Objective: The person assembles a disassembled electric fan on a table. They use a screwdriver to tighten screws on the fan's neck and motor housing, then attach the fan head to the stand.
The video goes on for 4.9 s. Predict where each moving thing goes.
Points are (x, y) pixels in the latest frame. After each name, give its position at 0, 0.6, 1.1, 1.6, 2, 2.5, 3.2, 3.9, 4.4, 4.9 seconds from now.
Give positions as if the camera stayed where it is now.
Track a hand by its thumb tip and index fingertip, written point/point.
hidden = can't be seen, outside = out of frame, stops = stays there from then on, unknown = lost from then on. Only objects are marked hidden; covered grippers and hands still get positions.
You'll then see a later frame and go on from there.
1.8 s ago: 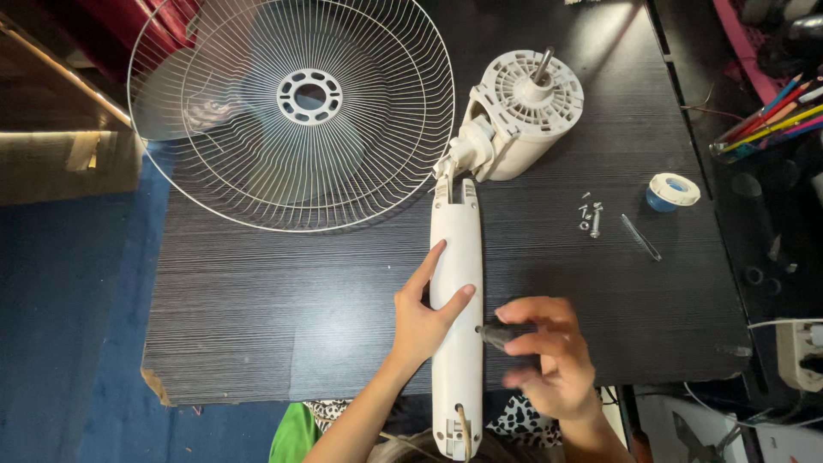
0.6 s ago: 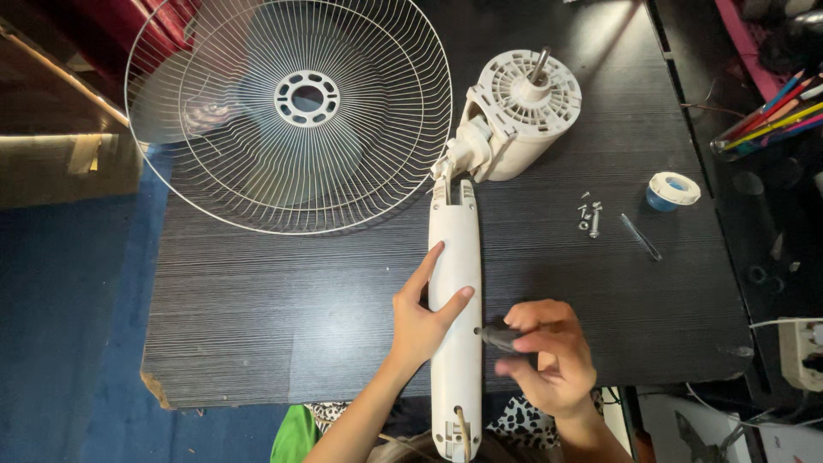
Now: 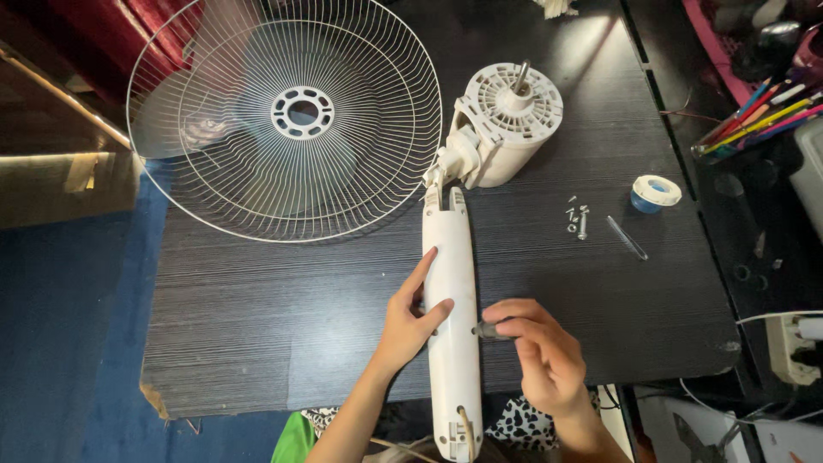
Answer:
black-handled screwdriver: (494, 331) (513, 316) (462, 336) (460, 337) (448, 328) (473, 330) (453, 335) (451, 320) (455, 328) (466, 324)
left hand: (451, 303)/(434, 247) (444, 295)/(435, 253) (448, 296)/(437, 254) (447, 295)/(437, 253) (444, 296)/(434, 254) (446, 297)/(435, 254) (460, 288)/(473, 276) (474, 290)/(479, 271) (472, 289)/(479, 271) (465, 284)/(478, 272)
right hand: (509, 341)/(504, 327) (542, 324)/(540, 306) (482, 350)/(481, 342) (465, 360)/(474, 342) (472, 346)/(471, 348) (461, 351)/(472, 341) (459, 346)/(448, 353) (451, 340)/(443, 314) (453, 357)/(454, 326) (459, 351)/(465, 323)

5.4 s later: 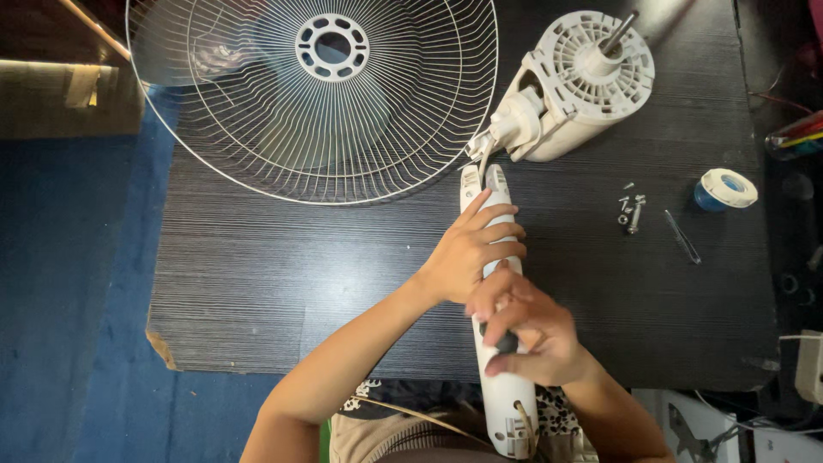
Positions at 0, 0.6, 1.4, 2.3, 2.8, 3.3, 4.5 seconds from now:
black-handled screwdriver: (500, 337) (494, 329) (496, 322) (501, 323) (526, 312) (611, 257) (564, 243)
white fan stand column with blue button panel: (499, 305) (498, 304) (499, 303) (499, 304) (500, 305) (503, 311) (478, 316)
left hand: (505, 271)/(519, 257) (502, 267)/(518, 258) (501, 268)/(517, 258) (501, 268)/(519, 256) (502, 268)/(518, 259) (503, 266)/(483, 200) (518, 297)/(465, 246)
right hand: (491, 376)/(485, 337) (501, 337)/(487, 313) (508, 346)/(505, 323) (498, 339)/(506, 313) (560, 320)/(554, 298) (662, 258)/(672, 262) (521, 287)/(473, 270)

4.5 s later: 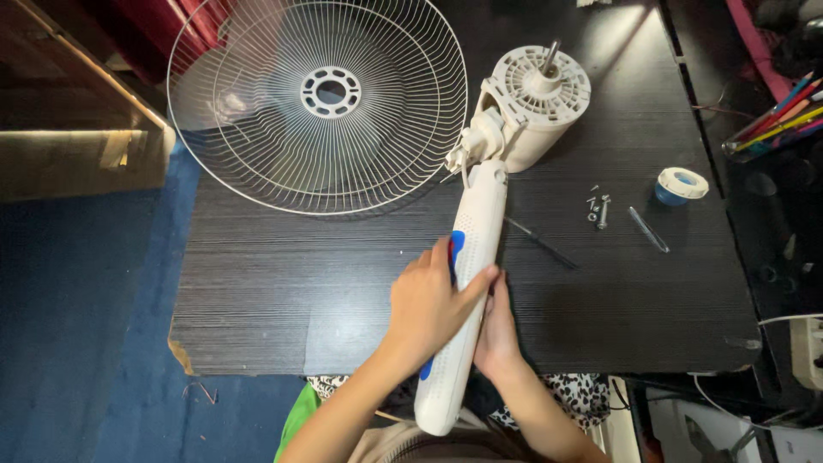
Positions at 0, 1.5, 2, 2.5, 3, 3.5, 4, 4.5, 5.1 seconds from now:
white fan stand column with blue button panel: (463, 298) (368, 259) (360, 253) (360, 248) (340, 256) (337, 250) (339, 250) (336, 244) (335, 252)
left hand: (493, 271)/(447, 234) (326, 329)/(309, 265) (313, 314)/(298, 266) (307, 298)/(283, 256) (380, 252)/(360, 203) (467, 177)/(452, 104) (459, 155)/(463, 136) (458, 149)/(466, 142) (455, 161)/(462, 149)
right hand: (501, 278)/(459, 269) (609, 219)/(594, 209) (598, 199)/(585, 179) (644, 176)/(631, 161) (604, 191)/(604, 183) (535, 249)/(545, 224) (467, 175)/(459, 167) (461, 173)/(452, 179) (467, 193)/(462, 198)

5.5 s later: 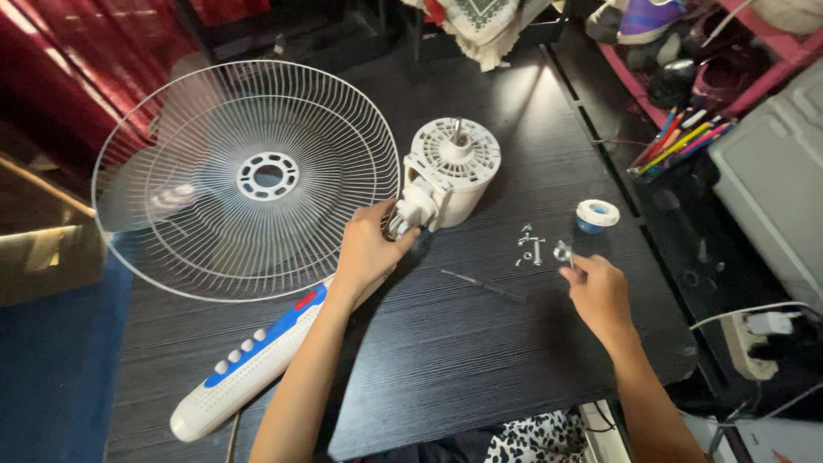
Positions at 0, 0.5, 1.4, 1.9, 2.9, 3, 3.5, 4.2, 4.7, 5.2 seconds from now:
black-handled screwdriver: (482, 286) (482, 286) (497, 302) (554, 305) (497, 286) (489, 277) stops
white fan stand column with blue button panel: (283, 341) (290, 333) (249, 381) (205, 419) (195, 410) (195, 408) (200, 410) (210, 406) stops
white fan motor housing: (451, 167) (455, 173) (432, 228) (420, 283) (429, 339) (426, 339) (433, 341) (445, 351) stops
metal torsion spring: (563, 253) (562, 269) (554, 268) stops
left hand: (414, 234)/(395, 201) (422, 227)/(403, 193) (390, 288)/(376, 250) (361, 335)/(355, 290) (353, 371)/(362, 315) (352, 370)/(355, 304) (375, 389)/(379, 312) (388, 363)/(378, 366) (384, 363)/(381, 368) (389, 370)/(377, 378)
right hand: (561, 269)/(565, 258) (568, 278)/(576, 272) (515, 317)/(523, 300) (582, 317)/(589, 301) (514, 302)/(526, 282) (511, 313)/(527, 287) (507, 334)/(497, 288) (475, 417)/(488, 316) (476, 387)/(487, 305) (469, 357)/(463, 347)

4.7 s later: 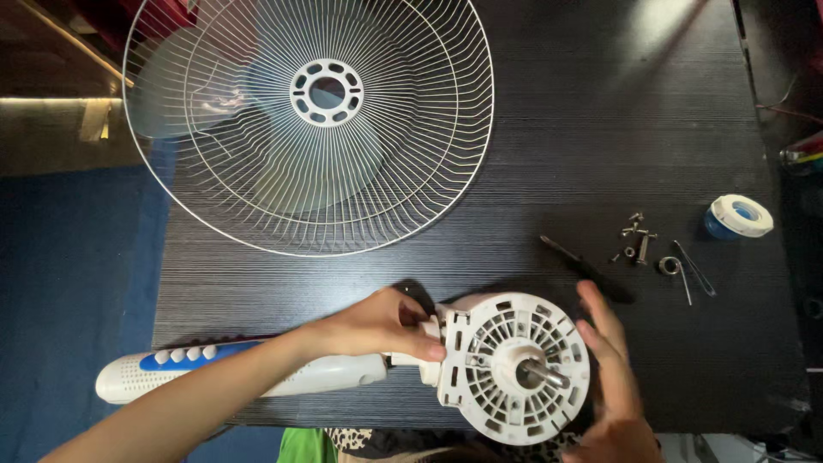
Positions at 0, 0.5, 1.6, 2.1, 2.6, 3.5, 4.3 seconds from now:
left hand: (437, 355)/(429, 345) (442, 370)/(424, 361) (459, 371)/(446, 363) (461, 399)/(454, 361) (462, 414)/(454, 346) (464, 410)/(448, 350) (462, 398)/(454, 345)
right hand: (554, 431)/(588, 327) (546, 379)/(540, 365) (540, 391)/(540, 374) (541, 392)/(545, 380) (549, 394)/(554, 379) (556, 397)/(556, 382) (646, 228)/(641, 217)

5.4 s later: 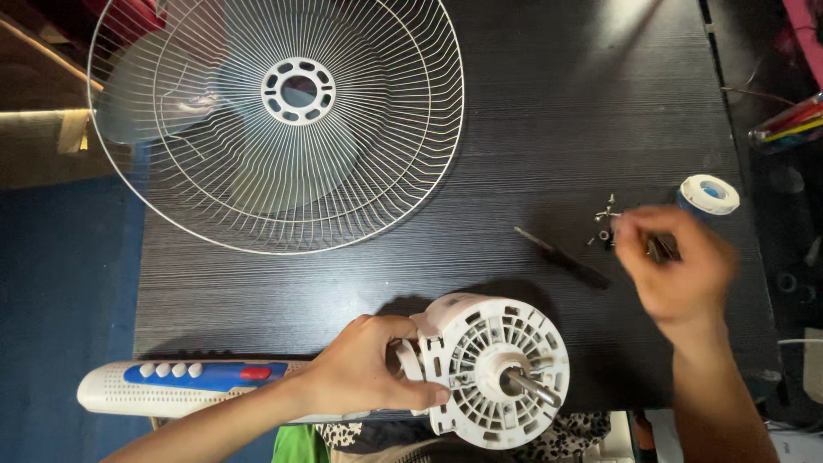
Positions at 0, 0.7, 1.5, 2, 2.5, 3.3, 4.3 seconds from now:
black-handled screwdriver: (562, 257) (562, 257) (562, 257) (562, 257) (555, 255) (548, 376) (473, 387)
white fan stand column with blue button panel: (228, 390) (211, 398) (202, 404) (203, 402) stops
white fan motor housing: (494, 369) (488, 369) (486, 372) (487, 367) (488, 360) (485, 357) (482, 352)
small silver screw: (612, 215) hidden hidden (442, 368) (442, 368) (442, 368) hidden
left hand: (437, 400)/(433, 351) (428, 390)/(422, 356) (427, 388)/(422, 353) (425, 386)/(413, 358) (426, 379)/(416, 357) (425, 374)/(413, 351) (423, 369)/(414, 349)
right hand: (622, 230)/(630, 228) (462, 378)/(455, 378) (455, 385)/(464, 379) (449, 367)/(459, 340) (569, 282)/(590, 265) (579, 402)/(556, 352) (506, 425)/(500, 384)

